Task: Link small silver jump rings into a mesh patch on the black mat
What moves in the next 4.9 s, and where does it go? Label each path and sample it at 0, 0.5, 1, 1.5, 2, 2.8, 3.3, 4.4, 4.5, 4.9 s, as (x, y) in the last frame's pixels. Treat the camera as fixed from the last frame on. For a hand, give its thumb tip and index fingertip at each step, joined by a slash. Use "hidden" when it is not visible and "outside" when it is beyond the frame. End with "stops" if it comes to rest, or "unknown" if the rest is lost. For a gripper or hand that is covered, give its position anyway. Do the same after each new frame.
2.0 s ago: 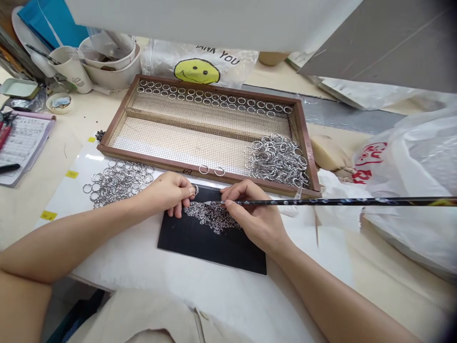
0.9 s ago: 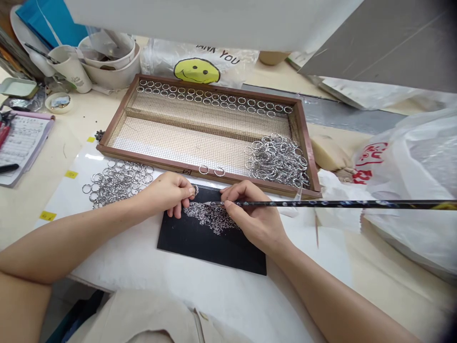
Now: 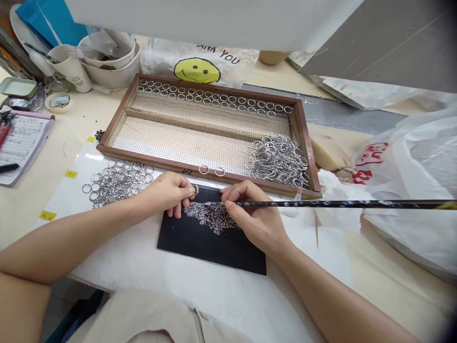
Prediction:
long black patterned picker pencil: (328, 204) (327, 247) (287, 272) (280, 270) (279, 268) (301, 269) (307, 266) (306, 266) (315, 266) (413, 325)
right hand: (226, 201)/(233, 206) (230, 209)/(237, 215) (219, 219)/(222, 227) (218, 218)/(221, 226) (217, 218)/(222, 225) (225, 216)/(230, 223) (224, 216)/(228, 220) (224, 215)/(228, 220) (226, 213)/(230, 218) (271, 204)/(286, 213)

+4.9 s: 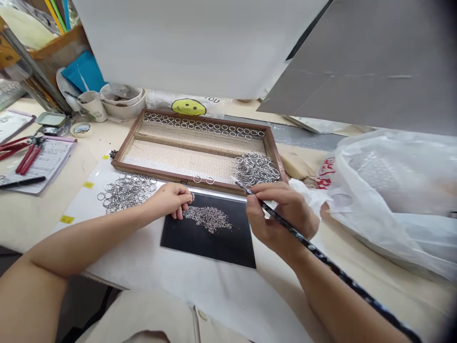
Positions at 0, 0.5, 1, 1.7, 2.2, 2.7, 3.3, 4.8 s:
long black patterned picker pencil: (325, 259) (330, 288) (294, 262) (252, 267) (274, 306) (264, 294) (237, 295) (254, 140)
silver ring: (191, 196) (188, 197) (194, 187) (196, 192) (205, 199) (202, 200) (203, 197) (264, 133)
left hand: (193, 198)/(190, 203) (192, 195)/(188, 201) (196, 186)/(193, 192) (201, 192)/(198, 195) (204, 200)/(201, 204) (207, 203)/(201, 206) (206, 201)/(202, 205) (204, 198)/(200, 209)
right hand: (246, 198)/(252, 200) (263, 205)/(254, 203) (237, 200)/(230, 194) (219, 209)/(215, 203) (224, 218)/(218, 215) (220, 217)/(215, 212) (238, 228)/(222, 216) (271, 136)/(264, 137)

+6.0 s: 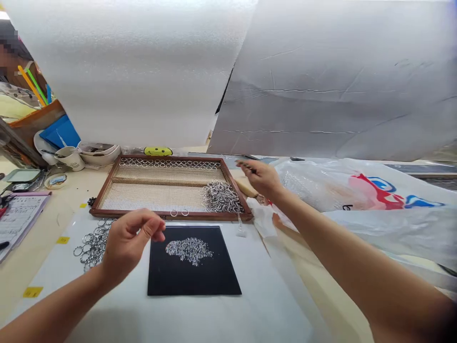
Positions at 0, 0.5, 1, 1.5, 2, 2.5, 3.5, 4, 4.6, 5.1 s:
long black patterned picker pencil: (246, 167) (324, 264) (347, 307) (291, 250) (293, 241) (295, 242) (286, 234) (273, 220) (277, 244) (276, 246)
silver ring: (174, 212) (174, 212) (174, 213) (193, 223) (196, 226) (198, 229) stops
left hand: (159, 218)/(165, 230) (146, 210)/(149, 214) (169, 216)/(170, 221) (192, 230)/(195, 233) (198, 231)/(198, 234) stops
right hand: (242, 166)/(235, 169) (277, 232)/(257, 231) (266, 255)/(246, 252) (228, 236)/(231, 235) (225, 238)/(231, 242) (225, 240)/(231, 245) (225, 237)/(231, 242) (222, 228)/(229, 233) (221, 233)/(223, 235) (218, 233)/(221, 237)

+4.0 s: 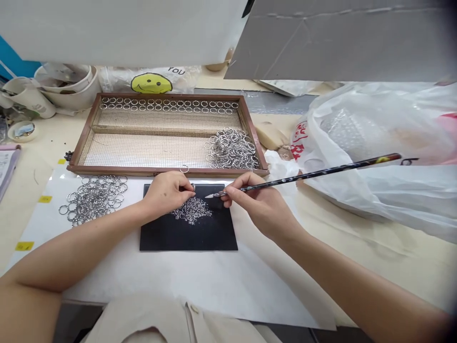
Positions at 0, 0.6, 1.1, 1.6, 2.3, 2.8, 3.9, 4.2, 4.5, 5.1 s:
long black patterned picker pencil: (303, 176) (299, 208) (297, 210) (297, 208) (296, 209) (297, 210) (316, 205) (312, 206) (314, 207) (291, 207)
right hand: (224, 187)/(233, 192) (223, 193)/(224, 195) (219, 192)/(221, 197) (218, 193)/(222, 196) (218, 192)/(221, 195) (218, 193)/(221, 196) (220, 196)/(227, 200) (218, 196)/(225, 200) (219, 196)/(225, 200) (218, 193)/(227, 195)

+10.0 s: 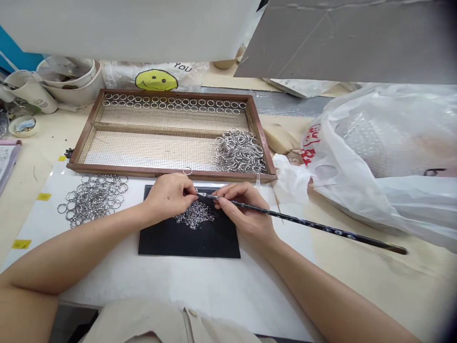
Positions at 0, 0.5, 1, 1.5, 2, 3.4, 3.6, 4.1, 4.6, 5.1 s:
long black patterned picker pencil: (303, 222) (303, 222) (303, 222) (304, 224) (302, 227) (302, 228) (308, 227) (324, 217) stops

